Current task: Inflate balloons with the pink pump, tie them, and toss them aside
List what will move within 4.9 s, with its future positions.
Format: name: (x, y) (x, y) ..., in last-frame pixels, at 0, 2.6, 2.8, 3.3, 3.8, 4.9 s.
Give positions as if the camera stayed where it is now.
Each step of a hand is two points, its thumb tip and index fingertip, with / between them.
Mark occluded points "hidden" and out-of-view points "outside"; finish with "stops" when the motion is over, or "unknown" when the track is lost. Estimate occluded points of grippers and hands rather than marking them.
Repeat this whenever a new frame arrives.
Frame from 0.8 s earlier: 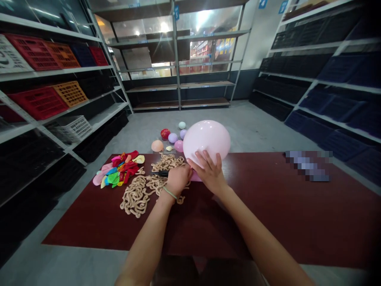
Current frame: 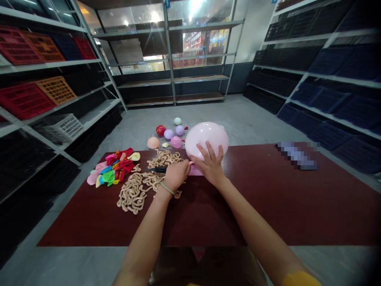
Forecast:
pale pink balloon: (207, 141) (168, 135) (168, 134) (177, 138) (201, 147) (183, 134)
short tan cord: hidden hidden (178, 154) (184, 145) (171, 138) (180, 151)
left hand: (192, 164)/(187, 168) (162, 152)/(164, 153) (160, 151)/(163, 153) (165, 151)/(168, 153) (182, 157)/(183, 156) (174, 152)/(177, 154)
right hand: (194, 163)/(190, 157) (178, 159)/(179, 160) (180, 152)/(179, 154) (187, 139)/(187, 139) (177, 127)/(176, 129) (187, 152)/(188, 154)

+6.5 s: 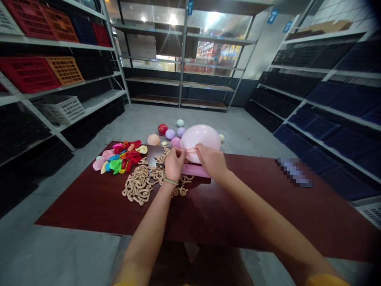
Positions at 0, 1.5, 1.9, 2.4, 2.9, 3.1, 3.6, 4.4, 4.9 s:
pale pink balloon: (201, 141) (204, 146) (207, 148) (210, 149) (222, 155) (223, 156) (218, 155) (216, 154) (211, 147)
short tan cord: (190, 150) (200, 155) (203, 153) (200, 154) (198, 153) (196, 156) (195, 156) (197, 154) (194, 156)
left hand: (184, 151)/(182, 154) (199, 161)/(200, 162) (203, 161)/(199, 164) (197, 155)/(194, 164) (202, 161)/(203, 167) (202, 160)/(200, 168) (194, 152)/(194, 164) (198, 155)/(196, 158) (200, 156)/(198, 158)
right hand: (197, 150)/(197, 152) (204, 149)/(203, 146) (207, 145)/(204, 145) (203, 148)/(204, 146) (193, 148)/(193, 147) (192, 150)/(191, 149) (199, 155)/(197, 156) (206, 155)/(207, 161) (200, 152)/(199, 155)

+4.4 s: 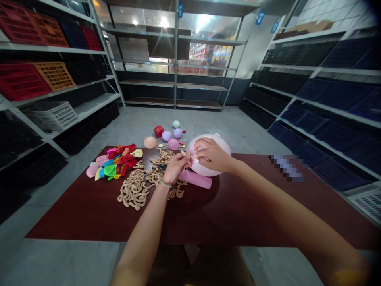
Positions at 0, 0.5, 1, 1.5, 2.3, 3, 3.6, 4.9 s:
pale pink balloon: (209, 154) (204, 148) (204, 151) (202, 147) (196, 142) (199, 143) (201, 144) (204, 130)
short tan cord: (191, 156) (187, 157) (183, 154) (184, 156) (190, 162) (191, 161) (191, 159) (204, 128)
left hand: (191, 156)/(190, 160) (194, 157)/(192, 159) (185, 154)/(184, 154) (187, 157)/(188, 155) (195, 162)/(194, 161) (194, 161)/(192, 161) (193, 158)/(192, 160) (176, 140)/(177, 136)
right hand: (199, 156)/(201, 162) (193, 153)/(193, 156) (188, 156)/(188, 157) (192, 156)/(190, 156) (203, 162)/(200, 162) (206, 161)/(204, 162) (201, 166)/(207, 149) (211, 146)/(209, 136)

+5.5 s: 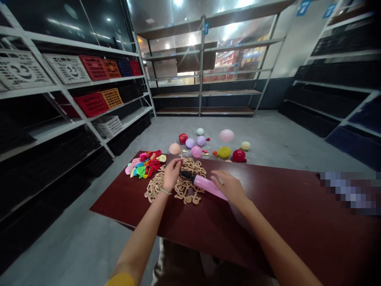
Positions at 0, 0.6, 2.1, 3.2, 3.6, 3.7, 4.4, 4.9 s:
pink hand pump: (206, 185) (200, 184) (213, 172) (211, 179) (205, 180) (202, 181) (213, 178) (210, 181)
red balloon: hidden hidden (182, 156) (180, 160) (176, 163) (172, 164) (179, 139) (157, 148)
left hand: (180, 162)/(183, 160) (142, 172)/(142, 167) (183, 157)/(184, 155) (184, 159)/(185, 158) (180, 160)/(185, 164) (174, 160)/(179, 164) (188, 152)/(192, 158) (173, 154)/(174, 159)
right hand: (213, 177)/(211, 172) (206, 189)/(203, 178) (215, 178)/(215, 166) (213, 185)/(215, 174) (209, 189)/(207, 175) (207, 189)/(205, 175) (214, 187)/(215, 175) (215, 188)/(215, 179)

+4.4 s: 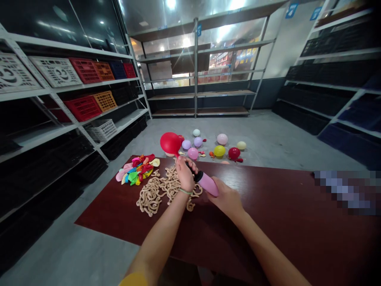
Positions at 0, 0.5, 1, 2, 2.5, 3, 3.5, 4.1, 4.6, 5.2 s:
pink hand pump: (207, 183) (204, 186) (208, 184) (209, 186) (209, 184) (205, 184) (209, 182) (192, 188) (202, 195) (207, 199)
red balloon: (171, 143) (148, 153) (146, 157) (145, 158) (151, 156) (155, 159) (142, 158) (154, 158) (161, 158) (155, 159)
left hand: (180, 156)/(184, 163) (165, 159)/(167, 164) (165, 160)/(167, 164) (164, 163)/(165, 166) (171, 163)/(173, 168) (175, 163)/(180, 169) (163, 162)/(164, 165) (168, 159)/(170, 165) (172, 160)/(174, 165) (166, 159)/(169, 164)
right hand: (209, 192)/(210, 180) (210, 193)/(210, 184) (213, 190)/(212, 180) (215, 192)/(214, 182) (216, 190)/(214, 180) (214, 191)/(212, 180) (215, 189)/(213, 177) (201, 200)/(193, 182) (207, 207)/(200, 182) (210, 208)/(202, 184)

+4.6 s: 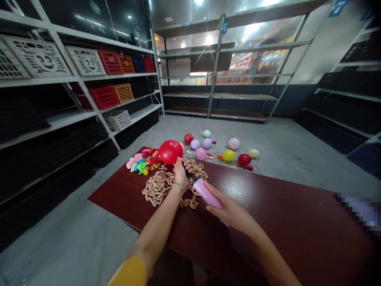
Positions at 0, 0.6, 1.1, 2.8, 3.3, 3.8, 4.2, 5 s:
pink hand pump: (207, 195) (212, 200) (224, 204) (214, 183) (224, 181) (211, 183) (214, 183) (214, 184)
red balloon: (171, 152) (165, 153) (163, 151) (156, 156) (148, 152) (162, 147) (143, 156) (139, 171)
left hand: (181, 156)/(183, 161) (176, 154)/(177, 159) (177, 154)/(178, 159) (176, 157)/(181, 156) (171, 157)/(176, 160) (184, 158)/(187, 156) (167, 157)/(170, 160) (168, 155)/(171, 160)
right hand: (210, 207)/(207, 181) (214, 208)/(209, 184) (229, 216)/(220, 189) (223, 191)/(223, 180) (235, 188)/(233, 178) (221, 192)/(216, 177) (227, 192)/(222, 177) (223, 193)/(219, 177)

